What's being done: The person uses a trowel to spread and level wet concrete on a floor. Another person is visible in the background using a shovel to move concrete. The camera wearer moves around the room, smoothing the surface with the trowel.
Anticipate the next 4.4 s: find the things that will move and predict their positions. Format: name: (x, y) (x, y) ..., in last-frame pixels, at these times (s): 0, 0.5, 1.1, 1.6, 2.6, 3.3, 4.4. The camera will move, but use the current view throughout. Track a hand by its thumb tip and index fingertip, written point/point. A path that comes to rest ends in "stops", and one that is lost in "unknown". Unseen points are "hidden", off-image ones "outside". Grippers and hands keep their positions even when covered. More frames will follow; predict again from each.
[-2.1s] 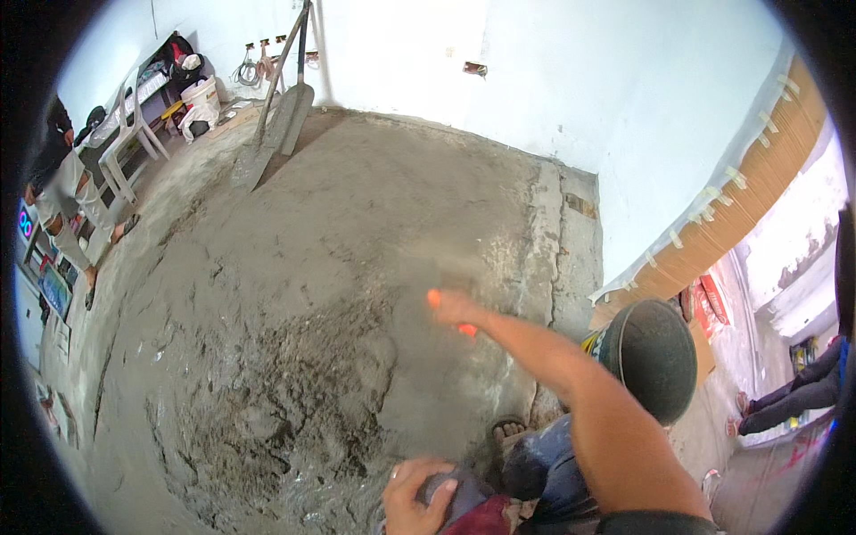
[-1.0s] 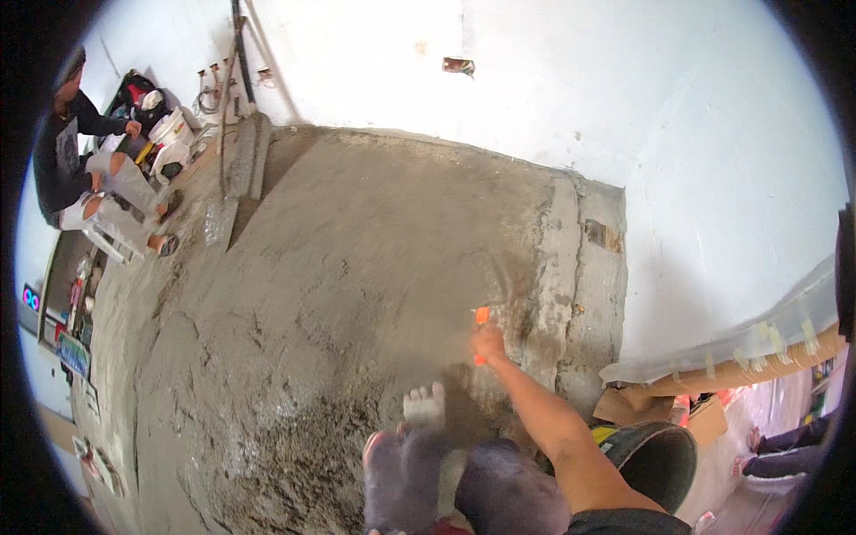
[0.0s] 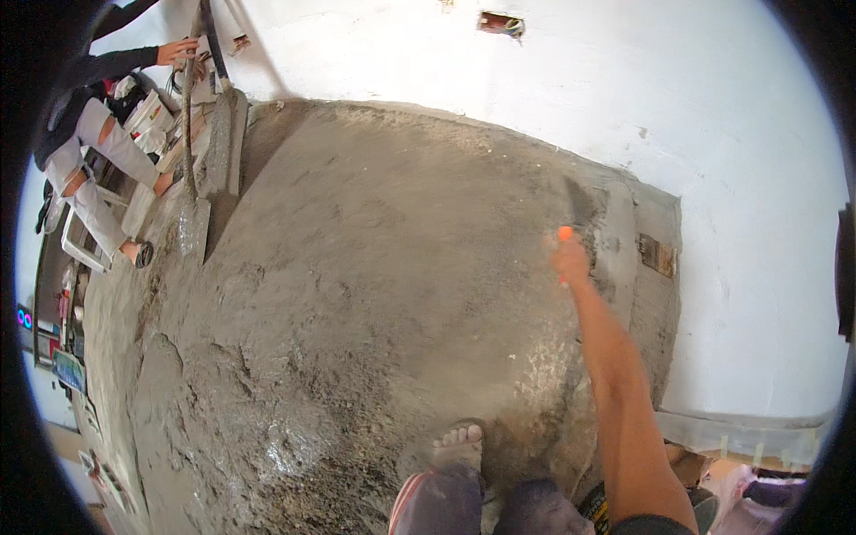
orange-handled trowel: (564, 231) (392, 289) (371, 361) (413, 357) (421, 404) (458, 361) (380, 426)
right hand: (554, 254)/(572, 241) (410, 318)/(406, 293) (400, 373)/(389, 357) (438, 375)/(430, 357) (436, 423)/(443, 399) (465, 393)/(468, 384) (401, 459)/(400, 438)

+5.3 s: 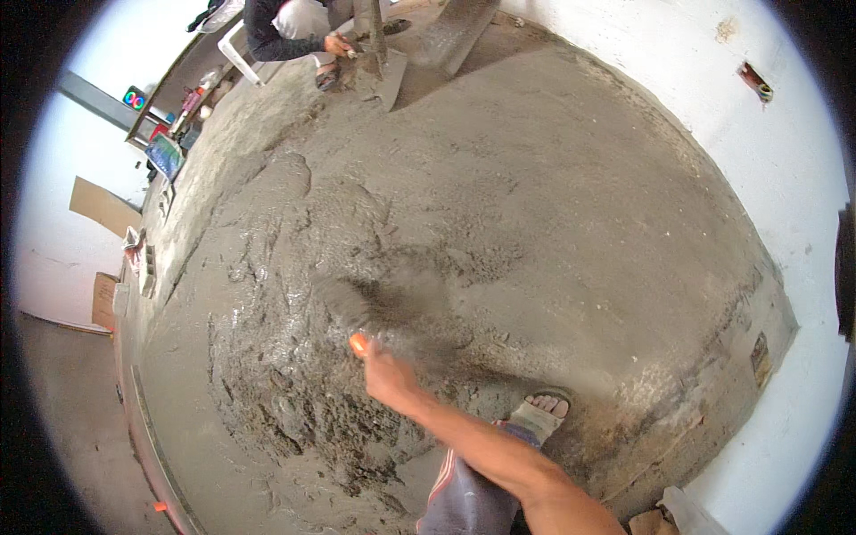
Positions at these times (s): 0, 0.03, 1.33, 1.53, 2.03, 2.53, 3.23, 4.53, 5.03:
orange-handled trowel: (357, 338) (347, 342) (315, 365) (472, 306) (636, 273) (425, 264) (554, 258) (494, 310) (506, 346)
right hand: (370, 367)/(379, 351) (359, 368)/(366, 351) (340, 391)/(347, 375) (484, 342)/(491, 339) (644, 282)/(637, 297) (423, 276)/(433, 292) (556, 285)/(559, 295) (505, 343)/(514, 327) (521, 364)/(530, 354)

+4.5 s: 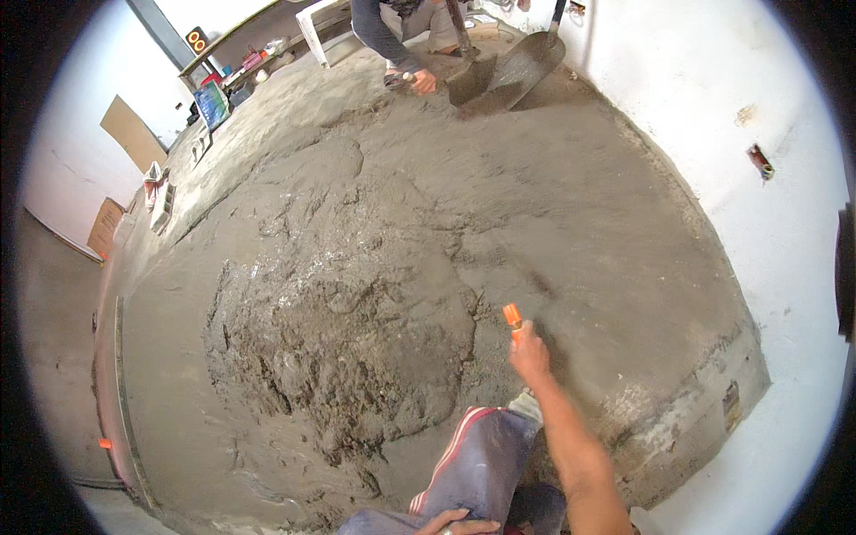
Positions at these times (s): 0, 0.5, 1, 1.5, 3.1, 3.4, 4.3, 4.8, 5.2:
orange-handled trowel: (510, 309) (518, 337) (507, 311) (458, 294) (498, 510) (441, 505) (342, 458) (306, 469) (314, 506)
left hand: outside outside/(366, 532) outside outside unknown
right hand: (513, 339)/(524, 327) (529, 355)/(537, 349) (522, 330)/(525, 318) (467, 304)/(482, 296) (496, 529)/(511, 522) (456, 517)/(463, 507) (339, 460)/(355, 461) (308, 478)/(321, 482) (311, 506)/(324, 499)

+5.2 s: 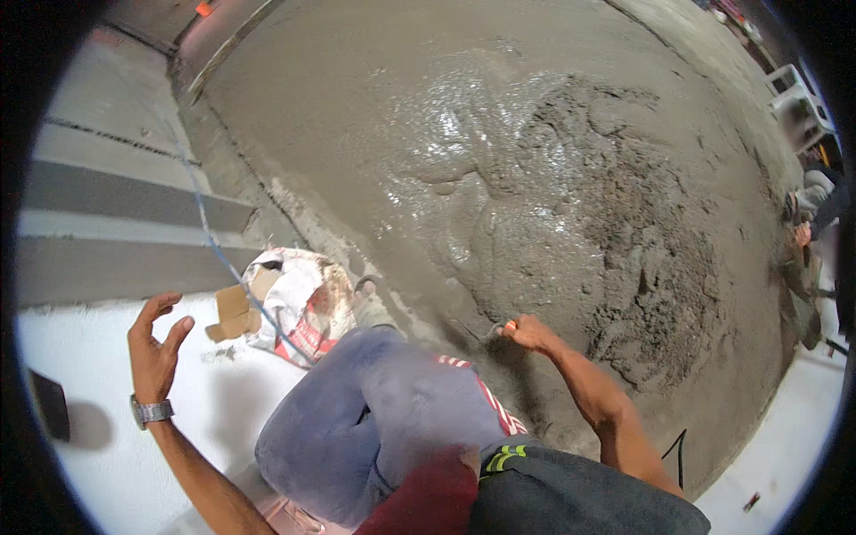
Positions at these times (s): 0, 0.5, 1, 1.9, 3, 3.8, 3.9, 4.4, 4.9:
orange-handled trowel: (498, 330) (499, 319) (501, 343) (516, 334) (550, 364) (558, 394) (557, 390) (563, 386) (570, 381)
left hand: (192, 323)/(176, 297) (282, 371)/(265, 346) (295, 361)/(287, 342) (288, 357)/(282, 340) (289, 354)/(284, 336) stops
right hand: (502, 332)/(518, 338) (502, 323)/(520, 322) (508, 338)/(527, 342) (522, 336)/(539, 340) (557, 361)/(568, 353) (562, 392)/(579, 394) (561, 391)/(580, 392) (569, 385)/(594, 386) (578, 382)/(594, 383)

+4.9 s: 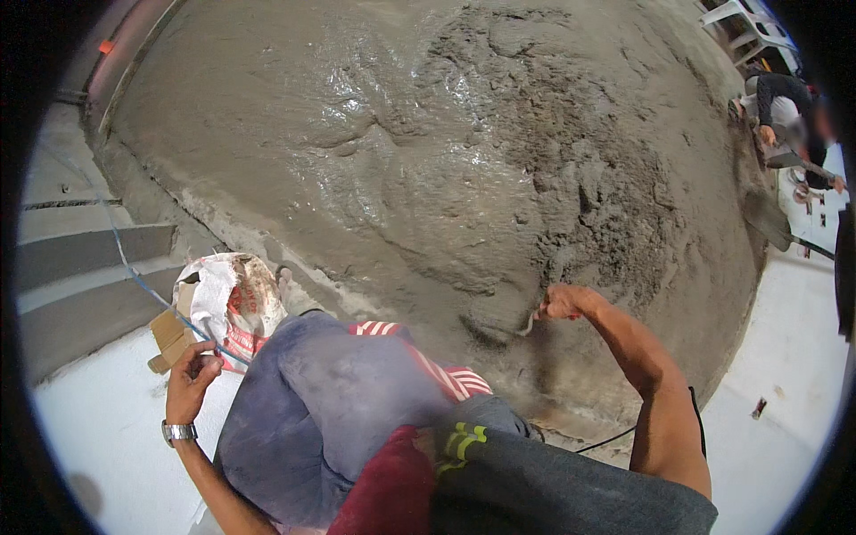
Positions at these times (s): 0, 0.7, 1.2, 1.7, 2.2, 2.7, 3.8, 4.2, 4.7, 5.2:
orange-handled trowel: (530, 321) (544, 335) (532, 359) (538, 373) (552, 347) (563, 321) (530, 312) (543, 318) (534, 297) (538, 305)
left hand: (219, 364)/(214, 344) (224, 367)/(219, 348) (225, 366)/(220, 349) (232, 373)/(227, 355) (228, 371)/(223, 352) (228, 371)/(223, 351) (238, 372)/(233, 350) stops
right hand: (538, 320)/(557, 318) (553, 334)/(569, 337) (539, 359)/(557, 365) (550, 370)/(566, 375) (562, 345)/(574, 343) (569, 331)/(571, 318) (538, 318)/(541, 309) (557, 327)/(554, 316) (548, 308)/(548, 296) (545, 319)/(548, 304)

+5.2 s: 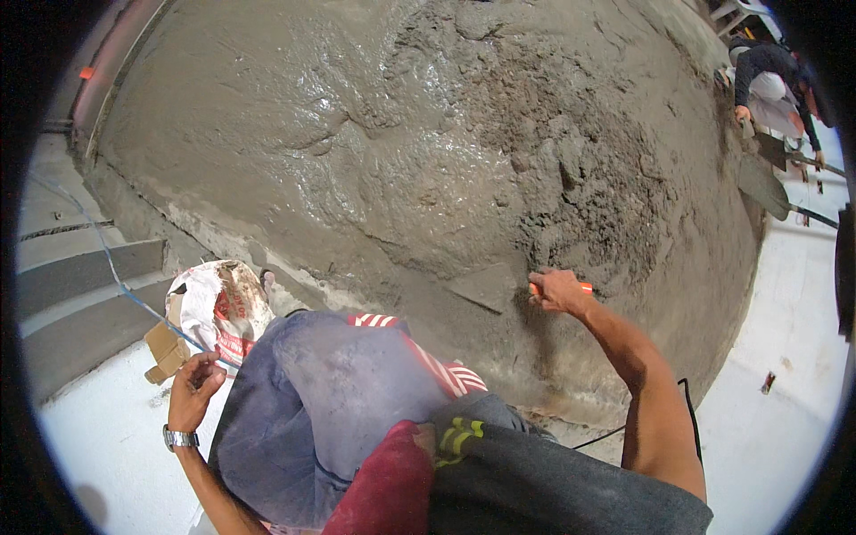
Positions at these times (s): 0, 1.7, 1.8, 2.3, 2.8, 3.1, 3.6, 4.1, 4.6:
orange-handled trowel: (527, 289) (528, 297) (526, 296) (553, 306) (576, 320) (590, 305) (568, 296) (557, 302) (544, 288)
right hand: (535, 302)/(537, 287) (540, 308)/(532, 295) (542, 310)/(533, 296) (559, 311)/(559, 305) (579, 328)/(582, 323) (596, 309)/(596, 306) (570, 300)/(572, 294) (563, 307)/(564, 301) (553, 294)/(553, 288)

